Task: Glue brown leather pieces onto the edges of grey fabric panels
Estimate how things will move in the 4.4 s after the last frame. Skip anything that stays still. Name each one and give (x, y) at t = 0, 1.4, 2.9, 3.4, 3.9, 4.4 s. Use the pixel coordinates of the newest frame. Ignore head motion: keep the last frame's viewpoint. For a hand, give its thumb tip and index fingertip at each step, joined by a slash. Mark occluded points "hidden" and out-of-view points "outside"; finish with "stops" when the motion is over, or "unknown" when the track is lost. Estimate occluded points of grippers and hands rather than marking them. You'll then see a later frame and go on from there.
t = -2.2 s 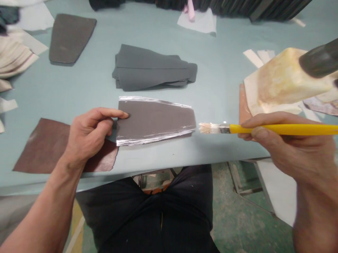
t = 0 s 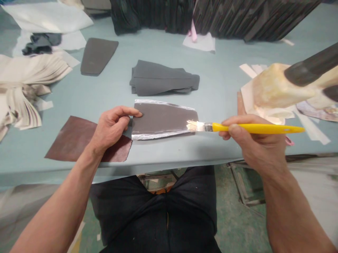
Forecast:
yellow-handled glue brush: (244, 129) hidden (173, 173) (162, 174) (152, 161) (152, 158)
brown leather piece: (83, 141) (95, 147) (95, 158) (114, 164) (112, 166) (116, 166)
left hand: (127, 123)/(139, 116) (105, 154)/(99, 139) (109, 172)/(114, 164) (116, 180)/(122, 169) (123, 184)/(122, 169) (84, 175)/(90, 173)

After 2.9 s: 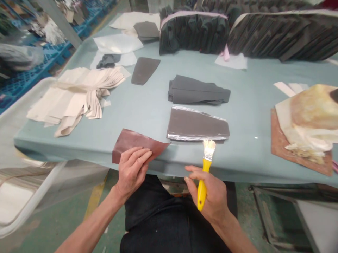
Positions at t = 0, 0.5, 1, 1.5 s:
yellow-handled glue brush: (205, 171) (202, 166) (191, 155) (191, 152)
brown leather piece: (138, 146) (151, 153) stops
left hand: (146, 160)/(152, 154) (151, 168)/(159, 159) (156, 173)/(158, 160) (126, 158)/(127, 160)
right hand: (189, 177)/(191, 179) (184, 171)/(190, 170) (174, 156)/(179, 161) (172, 155)/(178, 159)

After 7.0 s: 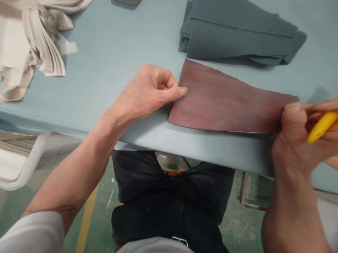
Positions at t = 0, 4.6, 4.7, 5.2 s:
yellow-handled glue brush: (326, 122) outside stops
right hand: (287, 112)/(310, 113) (290, 107)/(306, 108) (288, 108)/(303, 108) (276, 110)/(297, 105)

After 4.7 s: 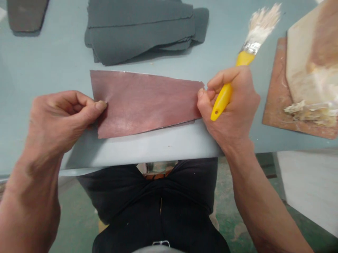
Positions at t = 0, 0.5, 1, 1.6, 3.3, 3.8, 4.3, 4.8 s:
yellow-handled glue brush: (244, 62) (247, 62) (243, 68) (244, 70) hidden hidden hidden (202, 78)
brown leather piece: (147, 103) (149, 102) (152, 103) (151, 106) (157, 115) (147, 101) (135, 107) (140, 106)
left hand: (104, 106)/(96, 115) (106, 107)/(99, 117) (108, 108)/(96, 119) (106, 108)/(97, 120) (96, 110)/(93, 128) (90, 100)/(92, 115) (89, 99)/(89, 112) (123, 147)/(105, 113)
right hand: (204, 92)/(212, 89) (200, 96)/(211, 87) (199, 99)/(212, 91) (200, 99)/(216, 93) unknown

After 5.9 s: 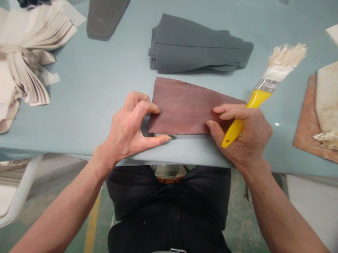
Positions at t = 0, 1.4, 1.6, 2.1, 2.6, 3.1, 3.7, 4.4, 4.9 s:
yellow-handled glue brush: (260, 97) (250, 102) (251, 101) (248, 102) (235, 106) (221, 98) (260, 109) (263, 113) (277, 115)
left hand: (169, 139)/(157, 114) (169, 120)/(167, 92) (175, 120)/(167, 88) (192, 123)/(198, 97) (187, 121)/(185, 93) (185, 117)/(185, 92) (171, 113)/(163, 87) (152, 112)/(155, 92) (149, 115)/(148, 97)
right hand: (209, 121)/(220, 122) (209, 117)/(218, 119) (209, 117)/(218, 118) (211, 116)/(217, 117) (203, 119)/(206, 118) (198, 111)/(202, 101) (233, 113)/(237, 103) (240, 114)/(243, 108) (256, 117)/(254, 111)

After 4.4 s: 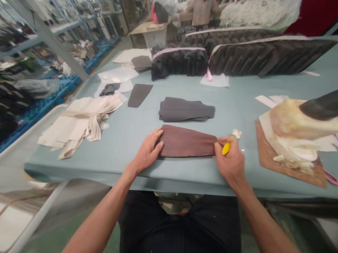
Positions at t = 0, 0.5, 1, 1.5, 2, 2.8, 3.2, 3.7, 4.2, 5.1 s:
yellow-handled glue brush: (230, 143) (235, 143) (235, 143) (243, 142) (239, 143) (240, 144) (244, 144) (240, 145) (244, 147) (181, 118)
brown leather piece: (186, 142) (185, 141) (189, 140) (190, 140) (191, 140) (197, 137) (193, 137) (194, 140) (192, 140) (195, 142)
left hand: (162, 143)/(163, 132) (160, 144)/(159, 135) (191, 159)/(188, 141) (194, 154)/(191, 143) (192, 153)/(192, 143) (189, 149)/(192, 145) (190, 149)/(191, 145) (192, 153)/(192, 145) (193, 154)/(192, 145) (174, 144)/(175, 133)
right hand: (216, 143)/(220, 140) (225, 145)/(224, 142) (224, 147)/(224, 142) (230, 146)/(231, 140) (229, 146)/(228, 142) (230, 147)/(228, 145) (229, 149)/(230, 146) (228, 148)/(228, 146) (232, 149)/(230, 148) (169, 122)/(172, 117)

